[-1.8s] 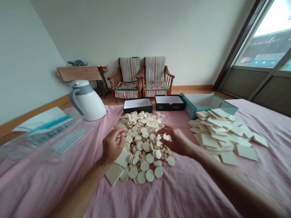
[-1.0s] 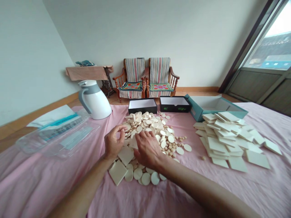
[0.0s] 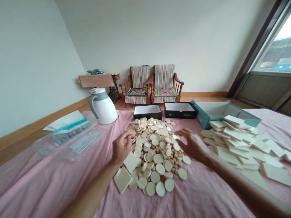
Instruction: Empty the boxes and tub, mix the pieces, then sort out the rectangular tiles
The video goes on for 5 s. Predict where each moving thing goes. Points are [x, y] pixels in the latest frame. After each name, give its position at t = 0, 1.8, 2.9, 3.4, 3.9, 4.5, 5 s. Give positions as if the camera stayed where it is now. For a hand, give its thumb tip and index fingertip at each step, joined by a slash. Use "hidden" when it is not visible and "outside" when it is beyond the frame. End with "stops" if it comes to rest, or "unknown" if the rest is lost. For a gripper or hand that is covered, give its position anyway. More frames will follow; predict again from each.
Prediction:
square wooden tile: [122, 180] [122, 180] [130, 164] [251, 124] hidden hidden hidden
square wooden tile: [131, 162] [131, 162] [131, 162] [131, 162] [131, 162] [131, 162] [130, 148]
left hand: [130, 136]/[133, 135] [128, 134]/[130, 132] [123, 133]/[126, 131] [126, 132]/[128, 131] [126, 133]/[128, 132] [120, 132]/[123, 130] [122, 133]/[126, 131]
right hand: [179, 139]/[174, 135] [263, 128]/[265, 126] [131, 175]/[131, 158] [244, 124]/[251, 123] unknown

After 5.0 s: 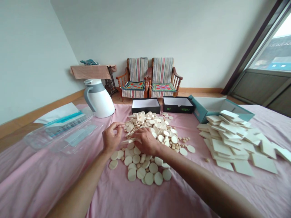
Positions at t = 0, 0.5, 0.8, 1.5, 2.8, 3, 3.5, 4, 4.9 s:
square wooden tile: [129, 141] [209, 129] [193, 135] [164, 137] hidden hidden hidden hidden hidden
square wooden tile: hidden hidden hidden hidden hidden [134, 117] [181, 116] [184, 122] [191, 134]
left hand: [120, 126]/[123, 125] [123, 127]/[125, 125] [123, 127]/[126, 126] [125, 128]/[128, 127] [124, 129]/[127, 128] stops
right hand: [136, 142]/[132, 141] [211, 122]/[211, 129] [197, 127]/[199, 134] [170, 138]/[166, 130] [147, 125]/[143, 120] [136, 118]/[138, 115] [185, 114]/[184, 112] [199, 117]/[197, 113] [128, 155]/[127, 151]

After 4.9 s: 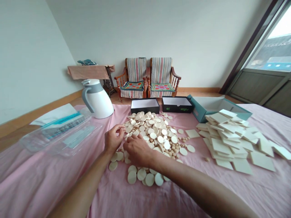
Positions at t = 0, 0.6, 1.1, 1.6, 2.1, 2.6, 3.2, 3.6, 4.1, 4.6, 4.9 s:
square wooden tile: hidden hidden hidden hidden hidden hidden hidden [155, 119] [199, 113] [241, 115] hidden
left hand: [122, 129]/[125, 128] [122, 129]/[125, 128] [125, 130]/[127, 128] [134, 137]/[133, 130] [132, 132]/[132, 129] [134, 134]/[135, 132] [134, 134]/[135, 132] [134, 134]/[135, 132] [131, 131]/[131, 128] stops
right hand: [128, 156]/[127, 152] [192, 123]/[187, 122] [189, 133]/[184, 128] [151, 133]/[155, 122] [147, 134]/[143, 131] [157, 127]/[159, 121] [157, 127]/[161, 124] [158, 124]/[155, 117] [206, 113]/[204, 111] [240, 113]/[240, 110] [199, 123]/[197, 121]

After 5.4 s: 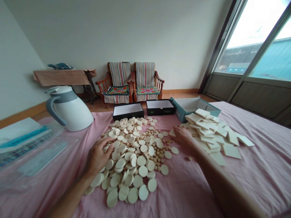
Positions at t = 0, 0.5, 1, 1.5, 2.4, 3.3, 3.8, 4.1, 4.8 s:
square wooden tile: [173, 133] [172, 130] [190, 141] [216, 133] hidden hidden hidden hidden hidden
left hand: [113, 144]/[114, 140] [113, 144]/[114, 139] [113, 144]/[114, 140] [113, 144]/[114, 140] [123, 148]/[125, 144] [134, 144]/[137, 144] [132, 148]/[134, 143] [123, 149]/[124, 151] [117, 150]/[121, 145]
right hand: [171, 135]/[175, 132] [171, 134]/[174, 132] [190, 143]/[193, 140] [210, 135]/[217, 130] [144, 156]/[138, 140] [156, 143]/[155, 144] [156, 143]/[155, 142] [156, 140]/[154, 135] [142, 147]/[139, 140]

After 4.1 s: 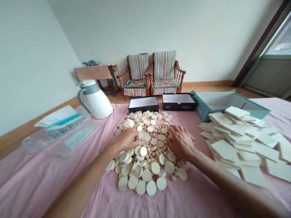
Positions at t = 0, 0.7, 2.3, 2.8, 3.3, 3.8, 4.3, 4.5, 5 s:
square wooden tile: [144, 136] [144, 136] [160, 138] [220, 118] [264, 135] [266, 136] hidden hidden hidden
left hand: [136, 140]/[136, 142] [131, 140]/[134, 135] [155, 140]/[158, 136] [144, 141]/[145, 139] [143, 142]/[143, 140] [142, 141]/[143, 140] [133, 136]/[137, 134] [138, 141]/[143, 140] [143, 140]/[141, 136]
right hand: [170, 137]/[168, 131] [154, 141]/[151, 134] [160, 146]/[158, 126] [213, 120]/[222, 111] [257, 136]/[274, 134] [262, 136]/[273, 130] [164, 153]/[160, 139] [160, 153]/[157, 142] [162, 153]/[159, 144]

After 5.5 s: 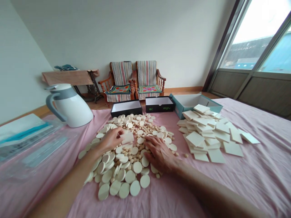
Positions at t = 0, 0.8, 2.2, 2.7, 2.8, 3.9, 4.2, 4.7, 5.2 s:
square wooden tile: [127, 137] [167, 129] hidden hidden hidden hidden hidden hidden hidden
square wooden tile: [128, 146] hidden [127, 146] [133, 147] [134, 147] [179, 132] [179, 132] hidden hidden
square wooden tile: hidden hidden hidden hidden hidden [126, 133] [127, 132] [126, 137] [133, 147]
left hand: [125, 137]/[124, 135] [130, 138]/[131, 138] [128, 141]/[124, 139] [132, 138]/[132, 135] [133, 139]/[133, 135] [123, 135]/[125, 133] [129, 134]/[130, 131] [126, 142]/[128, 134] [130, 126]/[133, 124]
right hand: [146, 152]/[143, 144] [167, 134]/[169, 127] [157, 142]/[155, 142] [138, 152]/[129, 134] [138, 153]/[131, 136] [153, 139]/[150, 138] [160, 136]/[157, 135] [175, 135]/[173, 135] [167, 133]/[165, 133]

